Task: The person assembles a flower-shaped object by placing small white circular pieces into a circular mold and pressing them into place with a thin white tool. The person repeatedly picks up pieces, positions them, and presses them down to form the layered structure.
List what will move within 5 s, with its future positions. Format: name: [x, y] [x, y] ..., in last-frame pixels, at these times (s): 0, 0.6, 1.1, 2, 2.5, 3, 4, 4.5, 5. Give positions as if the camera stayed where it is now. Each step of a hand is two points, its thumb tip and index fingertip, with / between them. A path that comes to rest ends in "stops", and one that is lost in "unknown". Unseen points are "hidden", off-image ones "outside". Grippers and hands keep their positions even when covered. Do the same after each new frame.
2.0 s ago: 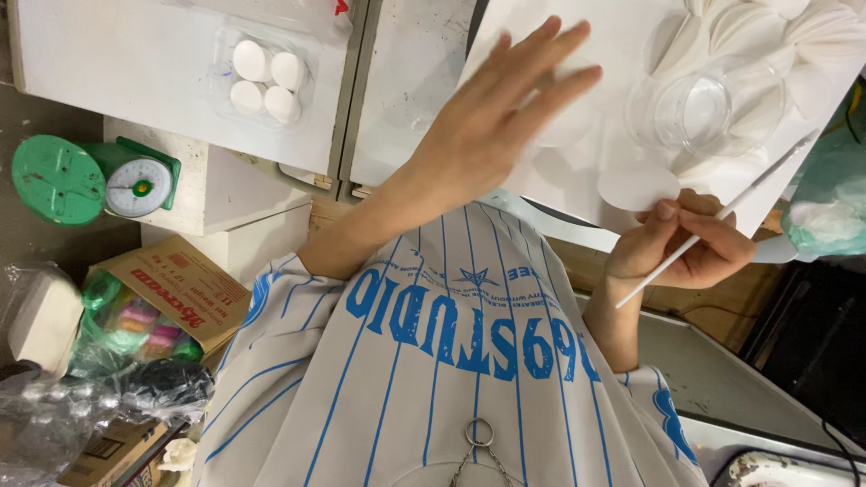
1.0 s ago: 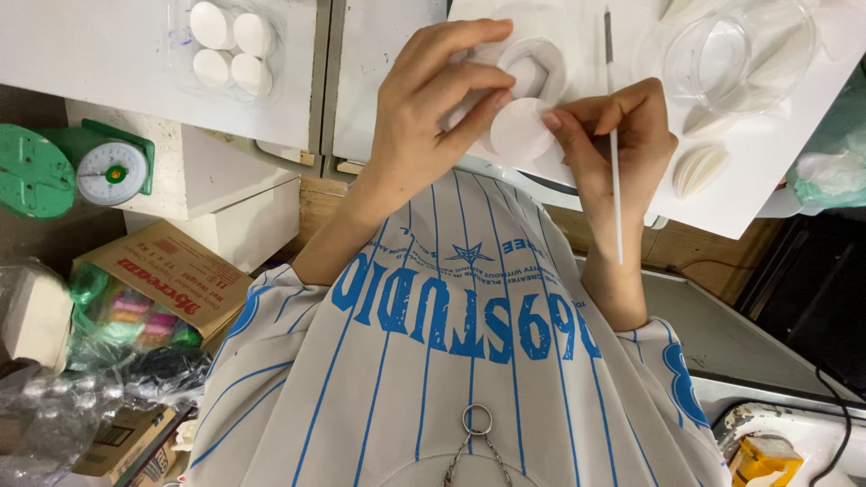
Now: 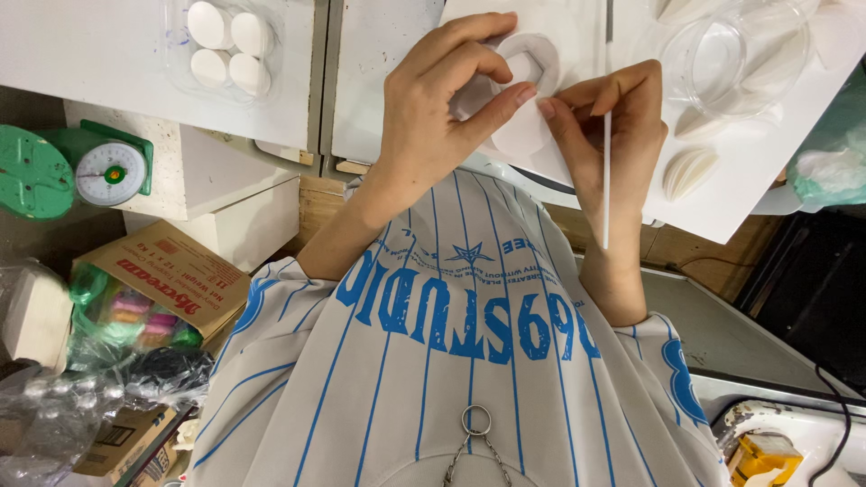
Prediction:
thin white brush: [608, 122] [601, 116] [591, 117] [594, 116] [610, 138] [699, 143] [659, 130] [657, 116] [597, 141]
white circular paper piece: [521, 127] [530, 105] [529, 116] [521, 117] hidden hidden hidden hidden hidden
white paper flower with metal ring mold: [522, 72] [518, 67] [521, 72] [525, 77] [541, 83] [533, 52] [508, 68] [495, 54] [489, 49]
left hand: [527, 87]/[498, 80] [530, 115]/[518, 102] [536, 117]/[510, 107] [515, 112]/[506, 98] [542, 154]/[571, 48] [560, 81]/outside outside outside [381, 21]/outside
right hand: [548, 94]/[599, 111] [534, 100]/[596, 110] [543, 97]/[585, 111] [540, 101]/[584, 118] [557, 100]/[598, 115] [637, 120]/[673, 133] [560, 119]/[614, 122] [597, 88]/[622, 100] [540, 132]/[558, 130]

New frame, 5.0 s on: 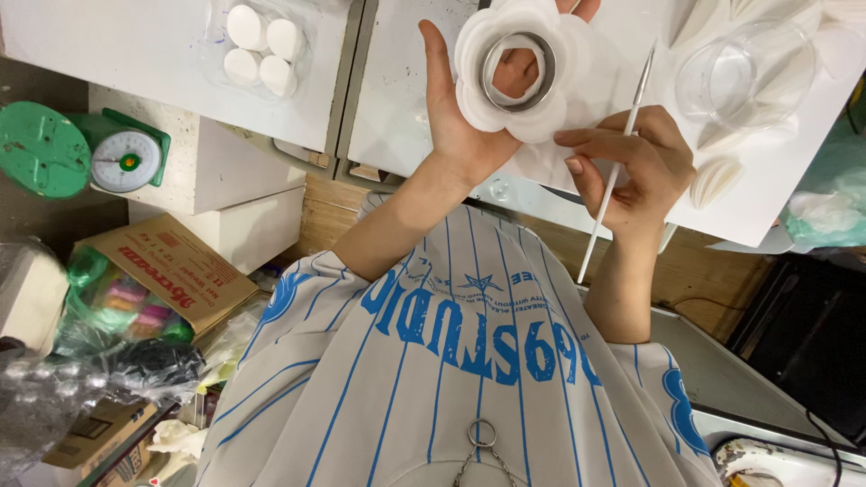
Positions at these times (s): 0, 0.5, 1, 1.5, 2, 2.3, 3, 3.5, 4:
thin white brush: [617, 162] [656, 164] [697, 165] [701, 164] [688, 165] [735, 204] [692, 188] [724, 190] [710, 194]
white paper flower with metal ring mold: [518, 70] [539, 82] [585, 103] [600, 107] [597, 92] [599, 79] [604, 134] [589, 77] [607, 43]
left hand: [420, 37]/outside [431, 38]/[565, 4] [487, 31]/[629, 24] [526, 13]/[659, 42] outside/[659, 9] outside/[664, 0] [559, 16]/[676, 84] outside/[678, 30] outside
right hand: [564, 150]/[581, 149] [608, 157]/[616, 149] [652, 125]/[678, 133] [657, 128]/[684, 138] [656, 135]/[672, 142] [724, 167]/[737, 168] [652, 149]/[693, 143] [702, 152]/[710, 158] [688, 156]/[694, 163]

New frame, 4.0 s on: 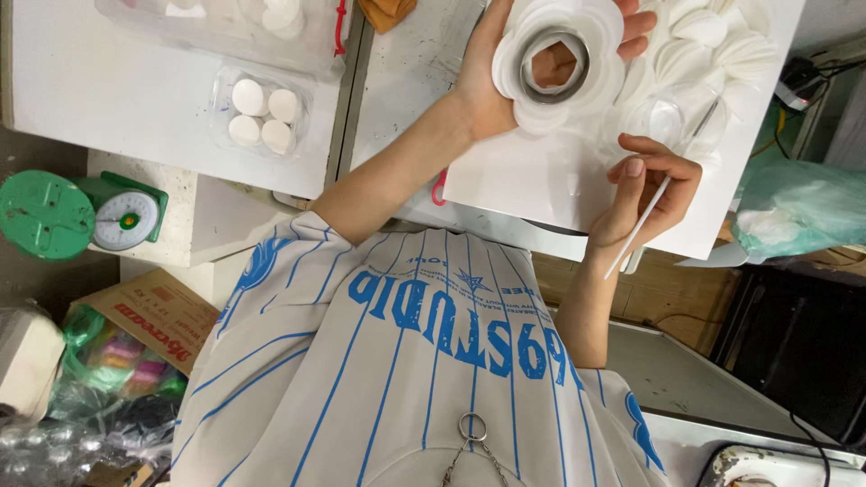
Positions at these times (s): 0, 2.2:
thin white brush: [662, 188] [679, 214]
white paper flower with metal ring mold: [555, 62] [582, 142]
left hand: outside/[620, 17] [593, 68]/[607, 12]
right hand: [637, 154]/[645, 162] [652, 183]/[649, 182]

